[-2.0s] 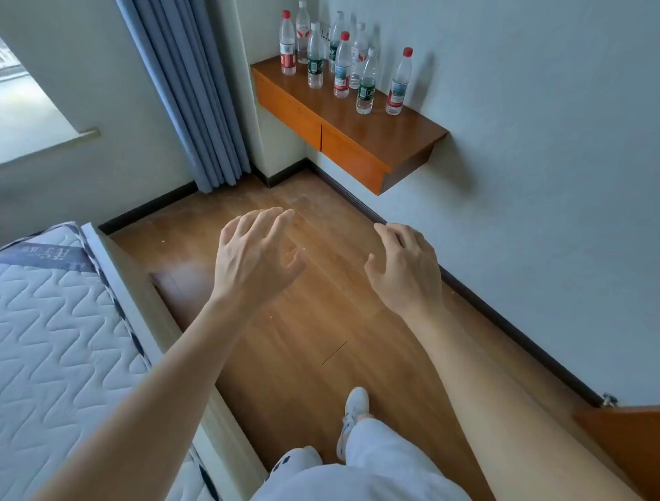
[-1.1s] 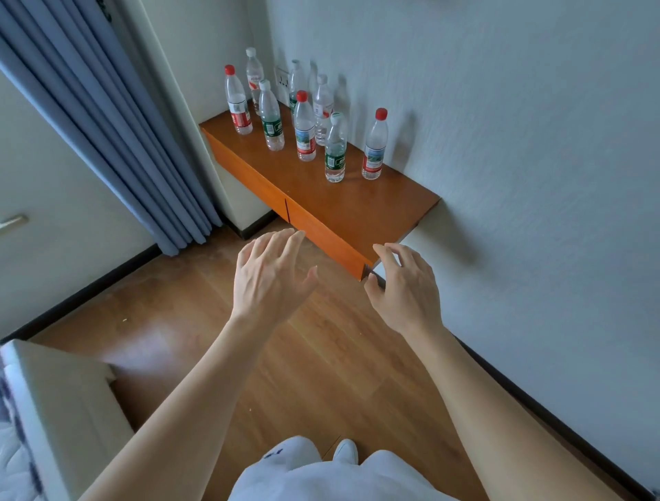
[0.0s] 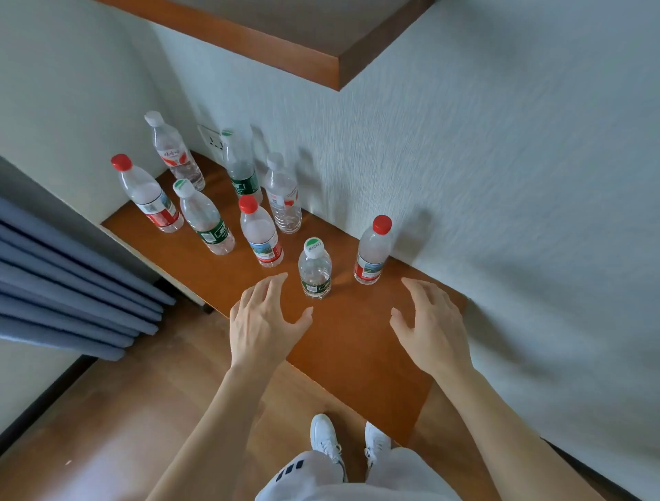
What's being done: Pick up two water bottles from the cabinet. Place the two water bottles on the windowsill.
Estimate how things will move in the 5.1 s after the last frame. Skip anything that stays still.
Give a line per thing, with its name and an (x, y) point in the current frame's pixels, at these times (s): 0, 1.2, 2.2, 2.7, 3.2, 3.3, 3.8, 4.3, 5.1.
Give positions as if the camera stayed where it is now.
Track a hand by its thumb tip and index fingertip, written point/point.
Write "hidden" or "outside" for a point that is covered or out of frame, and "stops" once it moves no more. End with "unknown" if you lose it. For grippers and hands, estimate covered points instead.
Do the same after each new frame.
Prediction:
white-capped water bottle with green label: (315, 270) (313, 254) (136, 462) outside outside outside outside outside hidden
red-capped water bottle with red and blue label: (373, 251) (394, 232) (262, 343) outside outside outside outside outside outside
left hand: (312, 304)/(282, 271) (342, 258)/(317, 240) (187, 433)/(141, 427) outside outside outside outside outside unknown
right hand: (391, 314)/(405, 284) (366, 244)/(395, 209) (239, 386)/(246, 334) outside outside outside outside outside outside

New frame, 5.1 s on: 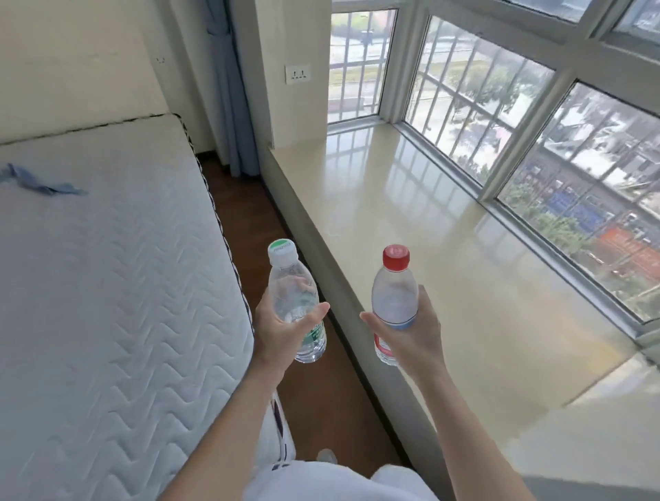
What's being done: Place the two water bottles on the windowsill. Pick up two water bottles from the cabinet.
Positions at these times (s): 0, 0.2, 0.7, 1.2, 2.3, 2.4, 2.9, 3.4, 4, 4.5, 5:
white-capped water bottle with green label: (296, 301) (274, 263) (237, 169) (235, 107) (293, 49) (305, 54) (338, 92) (347, 128) (354, 138) (353, 151) (349, 124)
red-capped water bottle with red and blue label: (394, 304) (359, 262) (299, 171) (283, 113) (324, 69) (335, 72) (366, 102) (364, 138) (370, 153) (369, 162) (364, 147)
left hand: (327, 307)/(306, 287) (302, 266)/(278, 249) (257, 169)/(234, 170) (253, 110)/(232, 113) (301, 53)/(301, 50) (313, 58)/(313, 56) (341, 99)/(344, 96) (348, 136)/(351, 131) (353, 142)/(357, 139) (347, 157)/(353, 153) (330, 127)/(336, 125)
right hand: (363, 317)/(391, 296) (331, 273)/(356, 252) (281, 182)/(297, 165) (269, 119)/(280, 105) (310, 76)/(323, 72) (321, 77)/(335, 77) (353, 109)/(368, 112) (352, 141)/(364, 149) (356, 157)/(365, 167) (353, 170)/(364, 172) (352, 160)/(363, 165)

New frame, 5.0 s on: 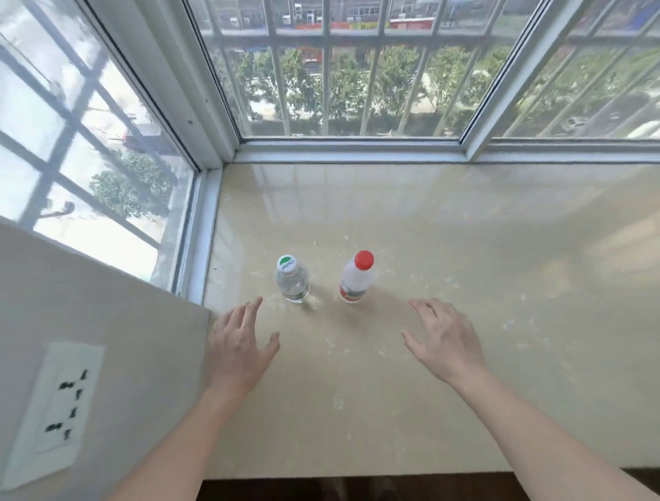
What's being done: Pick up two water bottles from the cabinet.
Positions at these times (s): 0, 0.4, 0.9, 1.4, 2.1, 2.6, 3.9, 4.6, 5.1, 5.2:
left hand: (275, 334)/(257, 304) (321, 362)/(302, 296) (495, 362)/(469, 276) outside outside unknown
right hand: (407, 336)/(417, 314) (471, 322)/(473, 279) outside outside unknown

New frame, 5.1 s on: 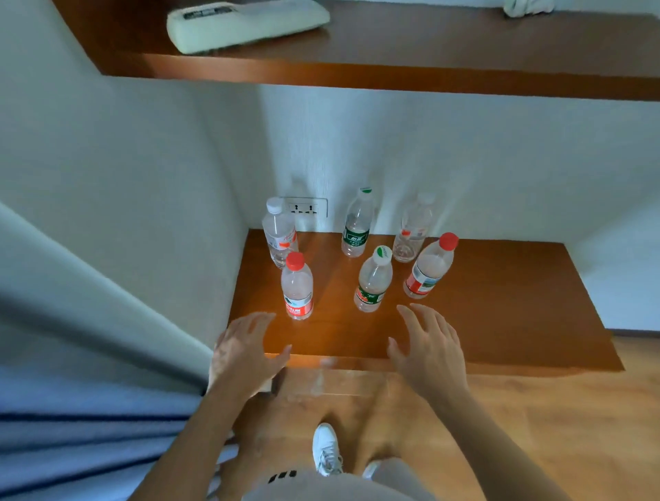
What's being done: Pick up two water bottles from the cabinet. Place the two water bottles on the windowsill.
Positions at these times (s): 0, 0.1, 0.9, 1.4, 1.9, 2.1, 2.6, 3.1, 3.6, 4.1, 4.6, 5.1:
red-capped water bottle with red and white label: (297, 287) (297, 287) (302, 280) (307, 245) (231, 280) (168, 358) outside hidden hidden hidden hidden hidden
white-capped water bottle with green and orange label: (373, 280) (373, 280) (370, 271) (380, 231) (312, 242) (254, 284) outside outside hidden hidden hidden hidden
left hand: (293, 351)/(274, 321) (293, 339)/(273, 307) (325, 284)/(295, 261) (340, 245)/(311, 222) (269, 272)/(234, 264) (208, 338)/(166, 339) outside unknown
right hand: (386, 342)/(400, 308) (382, 332)/(400, 295) (349, 286)/(370, 255) (353, 243)/(379, 208) (284, 264)/(299, 210) (237, 320)/(233, 266) outside outside unknown

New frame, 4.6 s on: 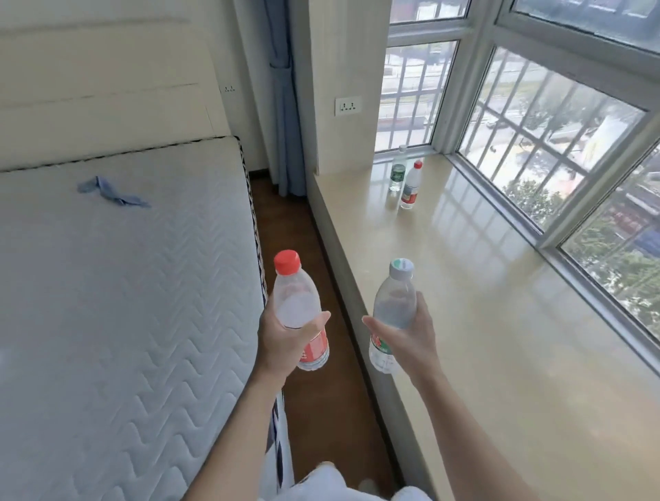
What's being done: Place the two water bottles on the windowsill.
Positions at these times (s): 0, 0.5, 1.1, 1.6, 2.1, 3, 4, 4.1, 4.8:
red-capped water bottle with red and white label: (300, 310) (255, 154) (220, 54) (268, 29) (327, 12) (378, 100) (372, 138) stops
white-capped water bottle with green and orange label: (393, 314) (326, 205) (283, 117) (308, 81) (358, 75) (386, 134) (387, 175) stops
left hand: (329, 317)/(303, 288) (287, 225)/(269, 212) (265, 147)/(249, 132) (291, 111)/(282, 98) (344, 102)/(341, 89) (375, 165)/(379, 160) (367, 189)/(370, 187) (367, 190)/(371, 187) (358, 186)/(370, 177)
right hand: (364, 320)/(391, 300) (314, 231)/(334, 217) (283, 149)/(301, 144) (305, 110)/(321, 109) (353, 113)/(367, 110) (378, 166)/(392, 168) (376, 201)/(387, 204) (376, 202)/(388, 204) (374, 211)/(394, 213)

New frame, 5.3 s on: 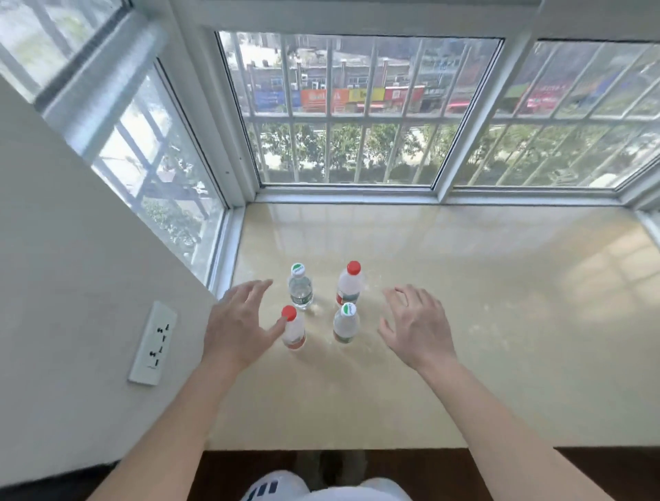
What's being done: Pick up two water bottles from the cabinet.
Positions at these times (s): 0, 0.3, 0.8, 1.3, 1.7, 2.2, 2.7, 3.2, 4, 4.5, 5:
left hand: (285, 321)/(268, 287) (321, 298)/(308, 256) (471, 347)/(476, 302) outside outside outside outside outside outside outside outside
right hand: (386, 330)/(390, 303) (385, 305)/(392, 271) (536, 392)/(568, 363) outside outside outside outside outside outside unknown

